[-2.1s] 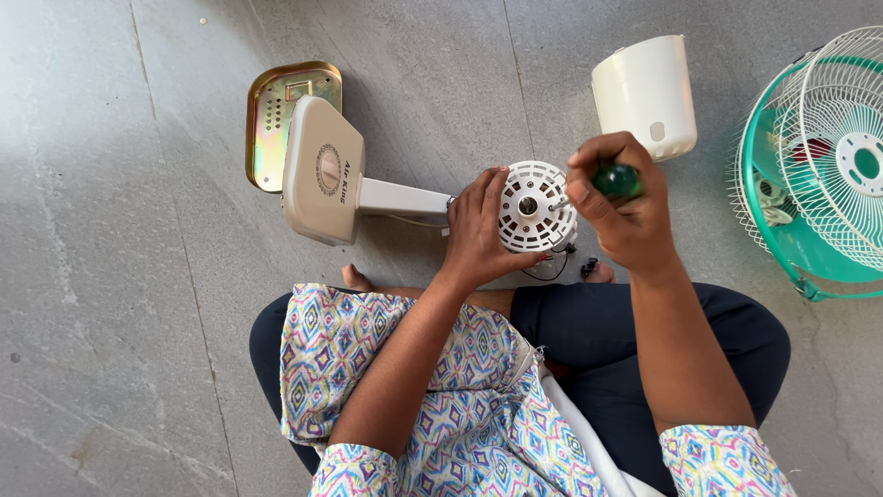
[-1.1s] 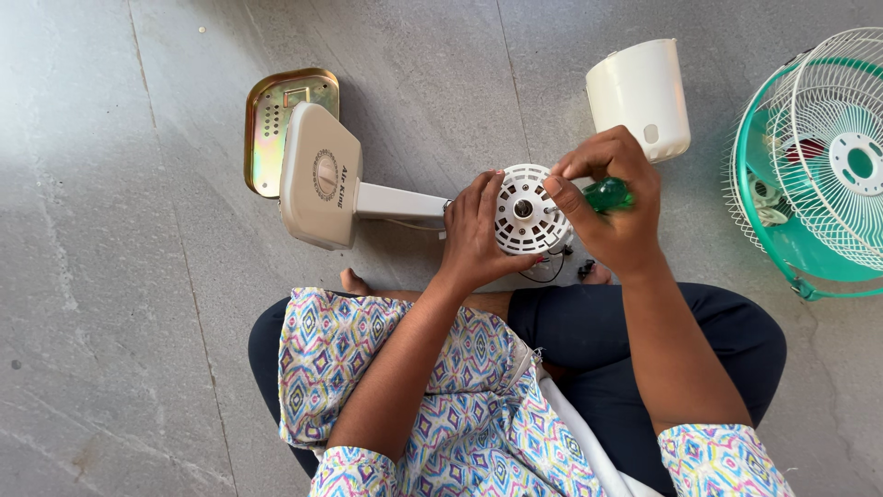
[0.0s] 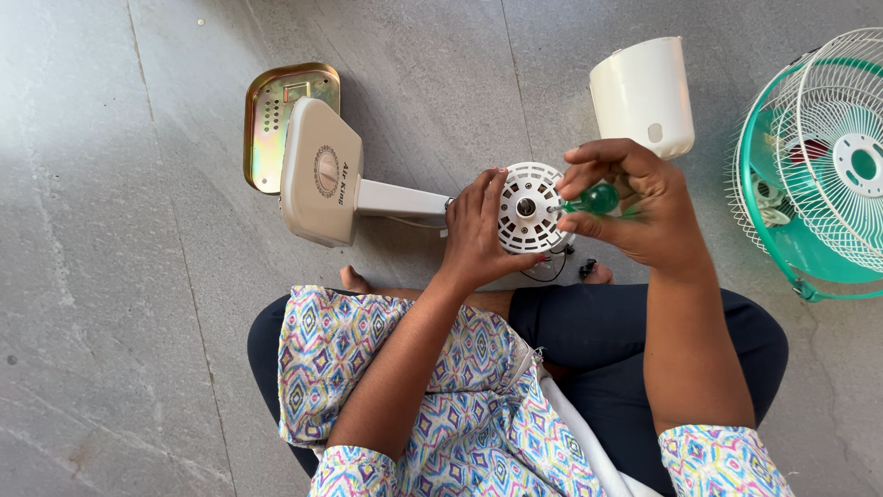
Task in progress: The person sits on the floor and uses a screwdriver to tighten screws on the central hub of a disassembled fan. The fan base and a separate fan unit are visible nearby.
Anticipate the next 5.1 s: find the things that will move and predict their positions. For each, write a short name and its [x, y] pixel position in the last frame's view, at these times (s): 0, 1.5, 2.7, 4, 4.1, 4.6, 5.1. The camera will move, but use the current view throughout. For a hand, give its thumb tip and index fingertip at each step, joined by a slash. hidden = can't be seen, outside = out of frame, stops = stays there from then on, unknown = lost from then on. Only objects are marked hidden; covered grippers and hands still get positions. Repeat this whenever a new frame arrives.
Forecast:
green-handled screwdriver: [584, 202] [583, 210] [598, 183] [591, 212] [594, 212] [620, 194] [591, 203]
right hand: [561, 228]/[570, 161] [551, 241]/[551, 170] [581, 194]/[571, 171] [539, 195]/[583, 204] [547, 183]/[592, 203] [586, 191]/[610, 186] [630, 189]/[597, 212]

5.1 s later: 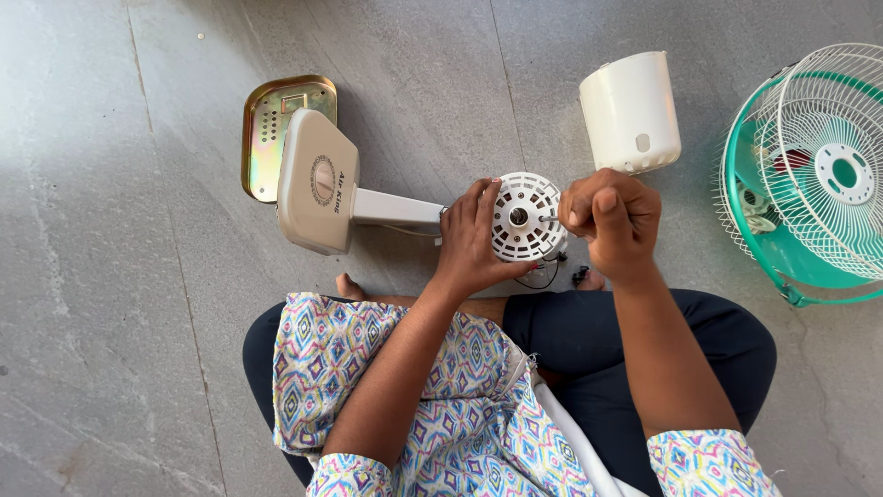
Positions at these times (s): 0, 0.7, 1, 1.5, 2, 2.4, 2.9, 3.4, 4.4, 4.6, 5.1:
green-handled screwdriver: [577, 214] [575, 222] [597, 232] [572, 233] [569, 238] [569, 237] [568, 237] [566, 237] [561, 226] [560, 219] [572, 219]
right hand: [612, 202]/[583, 223] [622, 202]/[589, 205] [695, 209]/[645, 217] [607, 220]/[572, 227] [593, 235]/[561, 238] [595, 236]/[563, 239] [593, 235]/[560, 240] [594, 238]/[561, 243] [616, 197]/[586, 204] [580, 194]/[577, 200] [568, 193]/[580, 186]

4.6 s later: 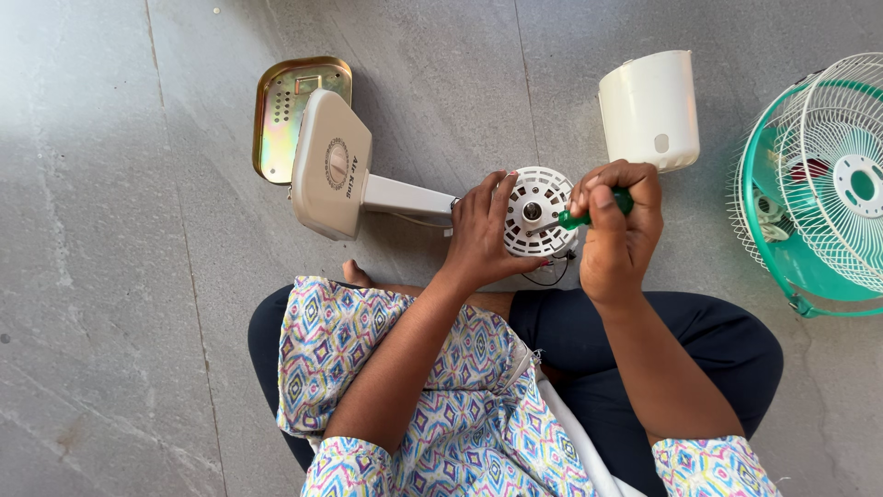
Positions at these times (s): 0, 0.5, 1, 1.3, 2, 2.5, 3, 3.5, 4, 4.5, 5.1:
green-handled screwdriver: [578, 215] [590, 216] [574, 216] [573, 217] [554, 215] [559, 234] [567, 237] [563, 199] [574, 227] [578, 229] [566, 207]
right hand: [600, 190]/[596, 197] [587, 189]/[600, 182] [576, 200]/[589, 193] [574, 199]/[587, 192] [546, 219]/[545, 198] [519, 244]/[544, 213] [519, 245]/[531, 218] [601, 197]/[563, 154] [527, 230]/[552, 208] [530, 230]/[534, 212] [543, 211]/[551, 179]

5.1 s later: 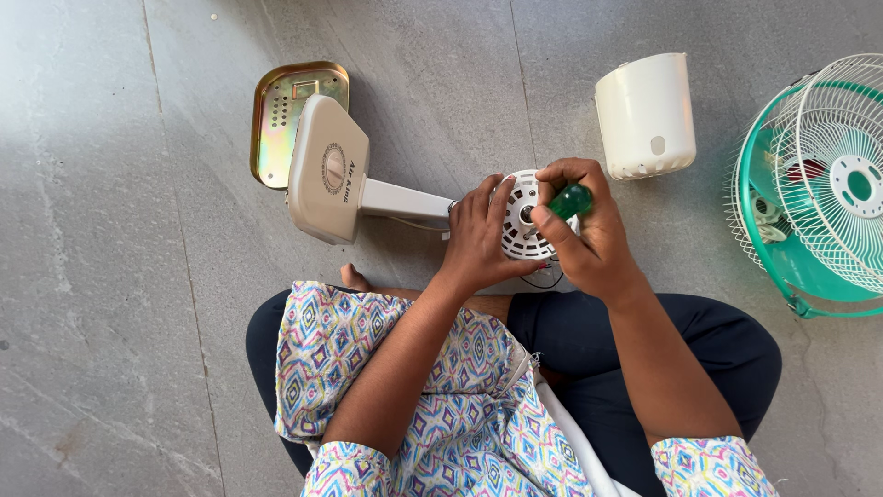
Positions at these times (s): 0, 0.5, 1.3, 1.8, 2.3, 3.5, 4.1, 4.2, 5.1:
green-handled screwdriver: [560, 210] [552, 214] [555, 228] [548, 205] [562, 236] [549, 229] [545, 252] [546, 246] [544, 255]
right hand: [538, 214]/[545, 182] [520, 224]/[528, 199] [509, 236]/[516, 204] [528, 216]/[526, 188] [510, 248]/[530, 216] [530, 248]/[518, 214] [519, 288]/[520, 259] [520, 281]/[520, 251] [529, 275]/[527, 243]

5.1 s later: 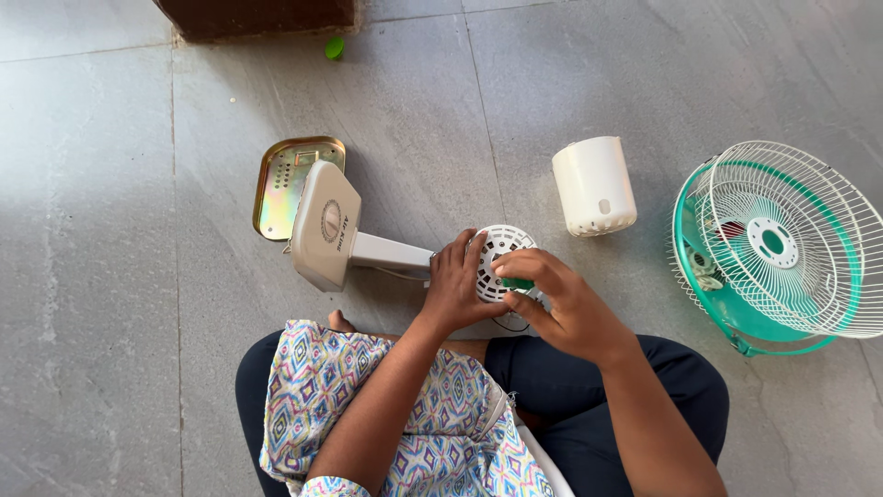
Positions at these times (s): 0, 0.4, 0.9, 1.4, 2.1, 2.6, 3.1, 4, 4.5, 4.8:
green-handled screwdriver: [513, 282] [533, 296] [546, 297] [509, 318] [515, 316] [517, 321] [521, 314] [529, 310] [535, 317] [531, 305]
left hand: [512, 305]/[483, 234] [513, 309]/[483, 235] [515, 309]/[487, 238] [498, 298]/[498, 287] [509, 301]/[506, 280] [502, 298]/[499, 288] [514, 308]/[503, 288] [513, 294]/[509, 279] stops
right hand: [502, 301]/[499, 270] [517, 307]/[528, 280] [502, 299]/[535, 286] [468, 322]/[502, 303] [497, 340]/[506, 304] [490, 347]/[510, 306] [500, 337]/[527, 303] [514, 341]/[518, 305] [510, 341]/[498, 313] [495, 319]/[496, 295]

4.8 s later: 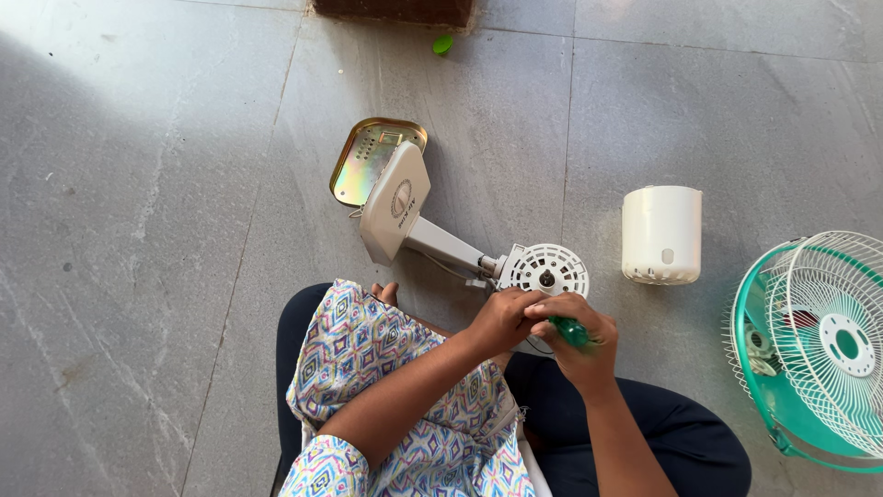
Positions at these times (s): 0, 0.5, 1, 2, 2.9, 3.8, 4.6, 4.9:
green-handled screwdriver: [567, 329] [563, 321] [568, 322] [559, 321] [562, 324] [546, 305] [562, 312] [553, 314]
right hand: [528, 331]/[535, 309] [539, 338]/[544, 309] [536, 316]/[558, 305] [533, 326]/[546, 301] [537, 345]/[544, 309] [522, 323]/[524, 291] [541, 333]/[549, 298] [547, 346]/[548, 300]

